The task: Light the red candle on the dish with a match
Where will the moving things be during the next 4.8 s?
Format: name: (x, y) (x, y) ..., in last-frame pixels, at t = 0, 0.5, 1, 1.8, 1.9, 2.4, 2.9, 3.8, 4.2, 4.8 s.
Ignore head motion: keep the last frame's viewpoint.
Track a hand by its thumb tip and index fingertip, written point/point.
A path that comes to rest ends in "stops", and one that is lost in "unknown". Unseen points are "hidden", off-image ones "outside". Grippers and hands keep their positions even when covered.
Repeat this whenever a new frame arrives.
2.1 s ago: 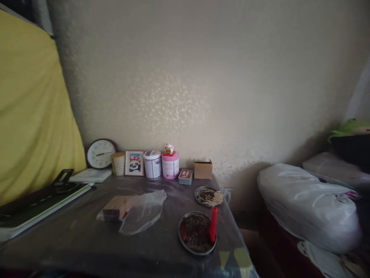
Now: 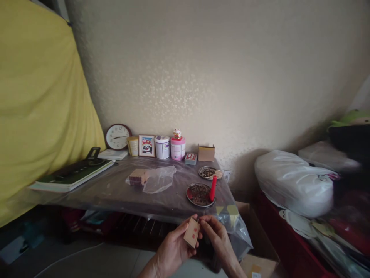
small brown matchbox: (193, 232) (193, 235) (189, 239) (190, 245) (190, 245) (191, 243) (196, 243) (194, 229) (194, 226) (193, 223)
wooden match: hidden hidden hidden (197, 236) (197, 235) (196, 230) (201, 227) (210, 218) (208, 217) (199, 216)
left hand: (187, 222)/(195, 216) (189, 225)/(199, 224) (187, 229)/(196, 225) (192, 234)/(196, 226) (192, 235)/(196, 225) (191, 234)/(195, 221) (190, 255)/(197, 223) (192, 242)/(193, 211) (192, 239)/(192, 209) (193, 237)/(192, 208)
right hand: (203, 219)/(199, 222) (204, 220)/(203, 226) (201, 232)/(196, 234) (201, 232)/(201, 238) (201, 231)/(201, 237) (201, 227)/(200, 231) (205, 225)/(204, 228) (217, 215)/(216, 212) (213, 216)/(212, 217) (204, 222)/(203, 218)

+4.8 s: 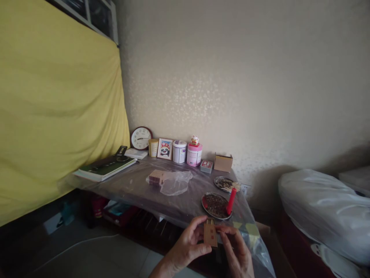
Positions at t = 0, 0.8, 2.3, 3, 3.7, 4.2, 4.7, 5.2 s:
small brown matchbox: (210, 235) (208, 233) (208, 227) (209, 228) (210, 225) stops
wooden match: (216, 229) (215, 231) (215, 228) (215, 228) (217, 225) (220, 226) (227, 223) (221, 227)
left hand: (211, 249)/(209, 219) (211, 244)/(208, 224) (207, 233)/(208, 224) (206, 227)/(208, 226) (205, 224)/(209, 223) stops
right hand: (222, 236)/(220, 232) (220, 235)/(219, 231) (221, 236)/(220, 229) (220, 238)/(217, 230) (224, 234)/(220, 230) (228, 230)/(223, 226) (234, 231)/(232, 228) (226, 235)/(222, 231)

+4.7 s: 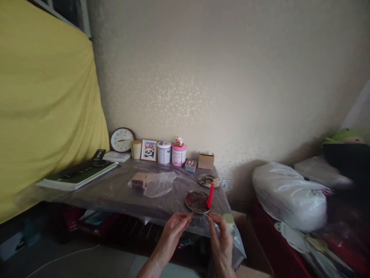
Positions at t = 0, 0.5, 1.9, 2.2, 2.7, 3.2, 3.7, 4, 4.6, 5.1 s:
small brown matchbox: (189, 217) (190, 218) (179, 210) (178, 209) (177, 211) (178, 212) (179, 211) stops
wooden match: (205, 215) (199, 219) (214, 211) (214, 210) (213, 209) (215, 202) (217, 190) (218, 187) stops
left hand: (185, 218)/(189, 216) (186, 219)/(189, 217) (174, 210)/(178, 208) stops
right hand: (210, 221)/(209, 219) (203, 226)/(199, 223) (219, 213)/(217, 213) (219, 214)/(219, 214) (221, 213)/(219, 213) (222, 206)/(221, 207) (224, 193)/(225, 194) (225, 190)/(225, 192) (223, 187)/(224, 189) (223, 187)/(224, 189)

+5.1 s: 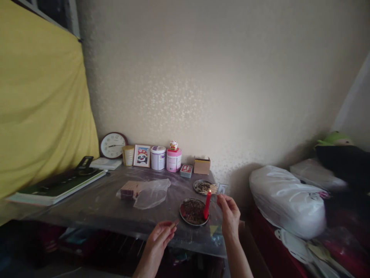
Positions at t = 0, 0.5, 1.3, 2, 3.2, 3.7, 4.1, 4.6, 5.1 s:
wooden match: (213, 194) (213, 193) (213, 193) (216, 191) (214, 193) (223, 192) (236, 198) (236, 202) (218, 194)
right hand: (220, 196)/(221, 198) (220, 196)/(221, 197) (220, 196)/(221, 197) (222, 194)/(223, 195) (220, 196)/(221, 197) (230, 194)/(230, 196) (247, 197)/(246, 200) (238, 202)/(240, 203) (220, 195)/(221, 197)

